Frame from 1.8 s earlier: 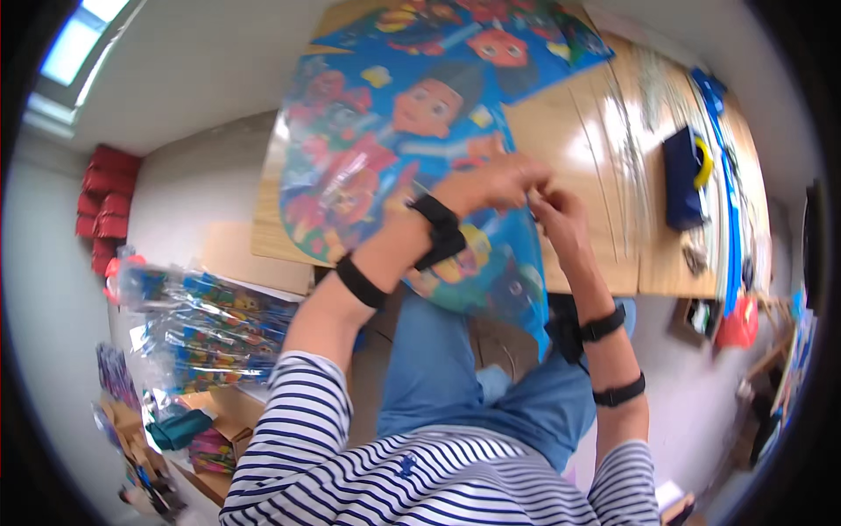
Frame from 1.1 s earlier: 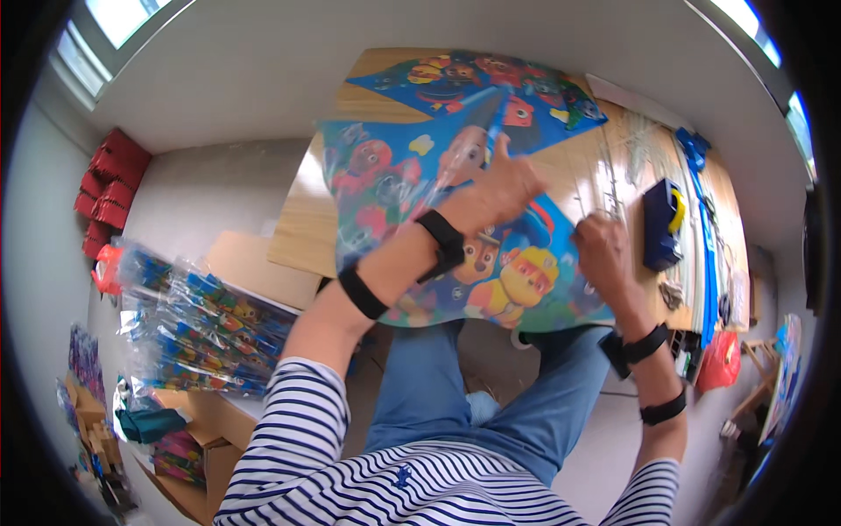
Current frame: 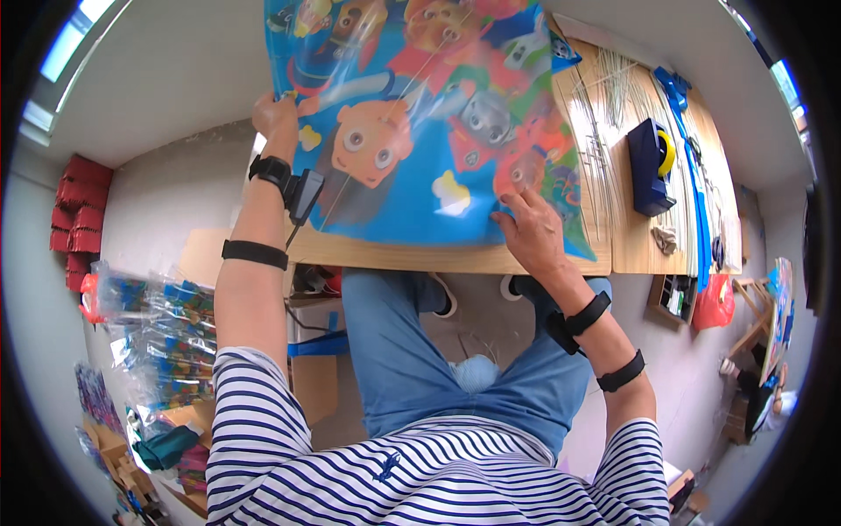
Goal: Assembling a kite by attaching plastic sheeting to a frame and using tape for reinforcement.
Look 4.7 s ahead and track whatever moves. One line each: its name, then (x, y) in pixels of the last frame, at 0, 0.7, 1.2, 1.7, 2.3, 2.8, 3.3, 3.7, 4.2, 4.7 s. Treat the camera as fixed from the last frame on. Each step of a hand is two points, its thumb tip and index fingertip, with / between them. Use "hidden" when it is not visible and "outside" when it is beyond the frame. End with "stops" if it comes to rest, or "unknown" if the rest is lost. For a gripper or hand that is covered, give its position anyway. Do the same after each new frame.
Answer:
blue cartoon-printed kite sheet: (423, 105) (399, 142) (415, 147) (415, 141) (421, 140) stops
thin white rod with connector: hidden hidden hidden hidden (542, 184) (472, 218) (485, 221) (490, 224) stops
left hand: (287, 97)/(288, 96) (276, 128)/(263, 122) (420, 233)/(401, 184) (421, 212)/(402, 163) (413, 209)/(403, 178) (457, 223)/(463, 213) (474, 221)/(474, 219) (474, 220)/(473, 219) (466, 220)/(467, 219) (460, 223)/(461, 221)
right hand: (498, 217)/(507, 200) (507, 220)/(514, 186) (538, 251)/(542, 229) (574, 197)/(573, 195) (558, 214)/(554, 207) (550, 240)/(546, 237) (562, 244)/(559, 239) (580, 256)/(585, 240) (578, 259)/(589, 242) (577, 264)/(588, 243)

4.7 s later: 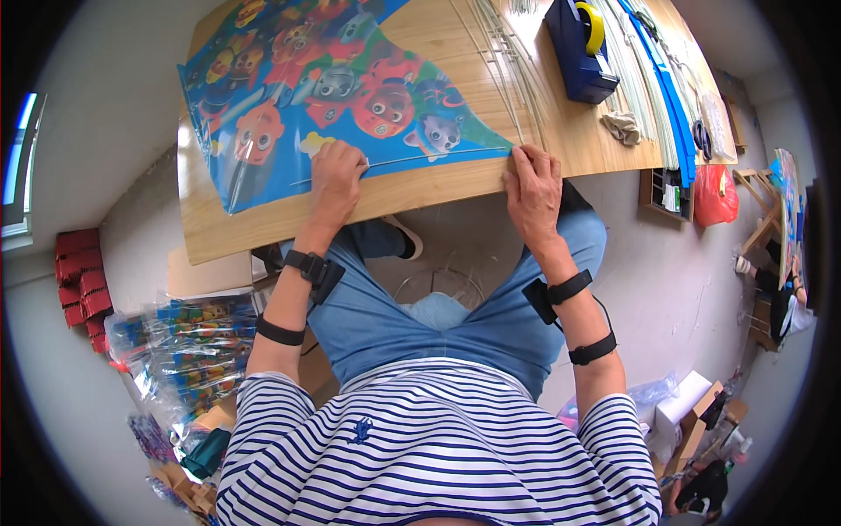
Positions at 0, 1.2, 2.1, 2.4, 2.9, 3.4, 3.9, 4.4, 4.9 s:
left hand: (363, 167)/(361, 166) (387, 166)/(386, 165) (382, 166)/(380, 164) (385, 167)/(382, 164) (382, 166)/(380, 164) (380, 169)/(376, 166) (363, 186)/(359, 181) (377, 201)/(373, 200) (414, 188)/(409, 184)
right hand: (512, 175)/(518, 149) (512, 176)/(516, 151) (506, 178)/(516, 150) (507, 178)/(516, 149) (504, 180)/(512, 151) (505, 179)/(516, 150) (505, 93)/(506, 92) (511, 86)/(520, 87) (502, 90)/(504, 91)

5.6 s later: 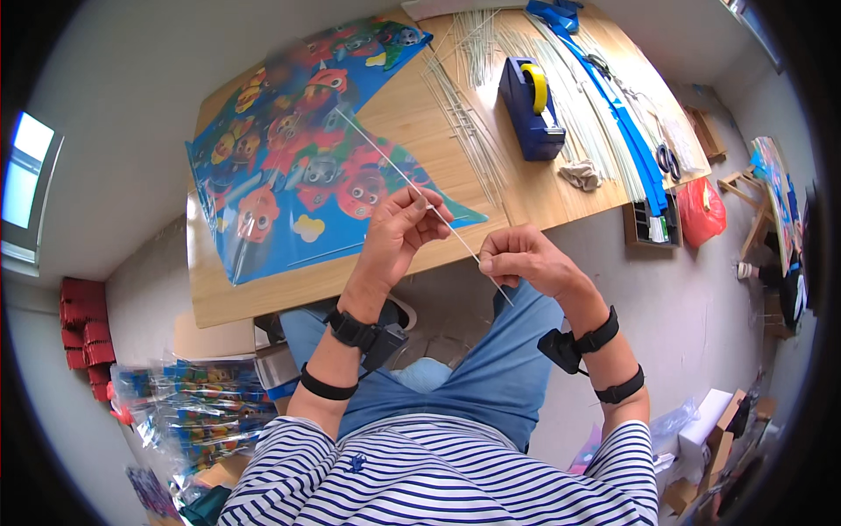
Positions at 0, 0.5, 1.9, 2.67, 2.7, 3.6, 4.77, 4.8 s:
thin white rod with connector: (431, 206) (456, 211) (447, 212) (564, 239) (569, 245) stops
strip of clear tape: hidden hidden (561, 140) (598, 246) (597, 249) (585, 252) stops
left hand: (419, 196)/(437, 198) (454, 211)/(460, 212) (438, 200)/(438, 208) (561, 237)/(559, 239) (566, 242)/(564, 243) stops
right hand: (485, 266)/(492, 273) (512, 277)/(519, 280) (562, 155)/(561, 155) (626, 339)/(622, 345) (623, 360)/(619, 365) (607, 360)/(604, 361) (602, 366)/(602, 363) (602, 365)/(602, 362)

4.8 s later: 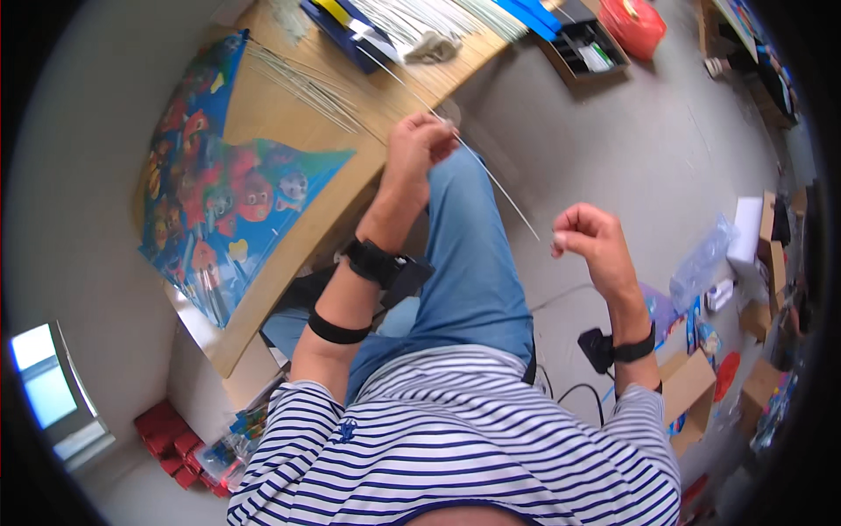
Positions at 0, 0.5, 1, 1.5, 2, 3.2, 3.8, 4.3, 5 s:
thin white rod with connector: (453, 131) (342, 96) hidden hidden hidden hidden hidden hidden hidden
strip of clear tape: (467, 130) (476, 135) (469, 132) (488, 142) (374, 205) (258, 276) (286, 242) (291, 236) (292, 234)
left hand: (445, 125)/(444, 128) (332, 86)/(333, 89) (389, 45)/(391, 51) (393, 54)/(391, 51) (178, 252)/(176, 250) (198, 332)/(196, 329) (230, 301)/(221, 302) (237, 295)/(228, 296) (238, 294)/(229, 294)
right hand: (561, 237)/(559, 233) (570, 239)/(569, 234) (561, 237)/(561, 229) (574, 242)/(575, 235) (536, 215)/(537, 207) (333, 154)/(330, 150) (362, 140)/(355, 133) (368, 139)/(364, 137) (370, 136)/(370, 134)

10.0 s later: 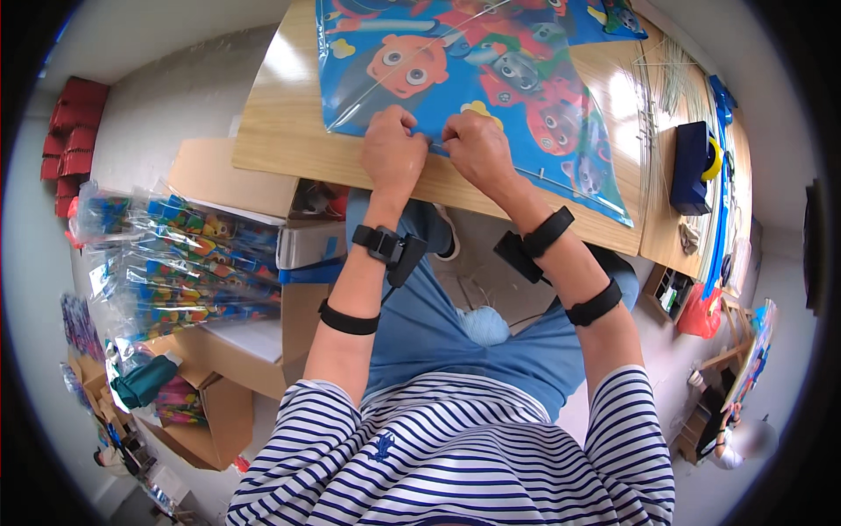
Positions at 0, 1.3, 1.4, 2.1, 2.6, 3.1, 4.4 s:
left hand: (424, 139)/(409, 125) (476, 156)/(474, 147) (473, 158)/(469, 150) (483, 181)/(490, 168) (467, 175)/(475, 163) (469, 185)/(480, 173) (483, 199)/(488, 184)
right hand: (451, 141)/(451, 137) (544, 173)/(541, 172) (551, 177)/(548, 176) (566, 210)/(585, 179) (518, 189)/(525, 150) (500, 153)/(502, 118) (496, 155)/(502, 118)

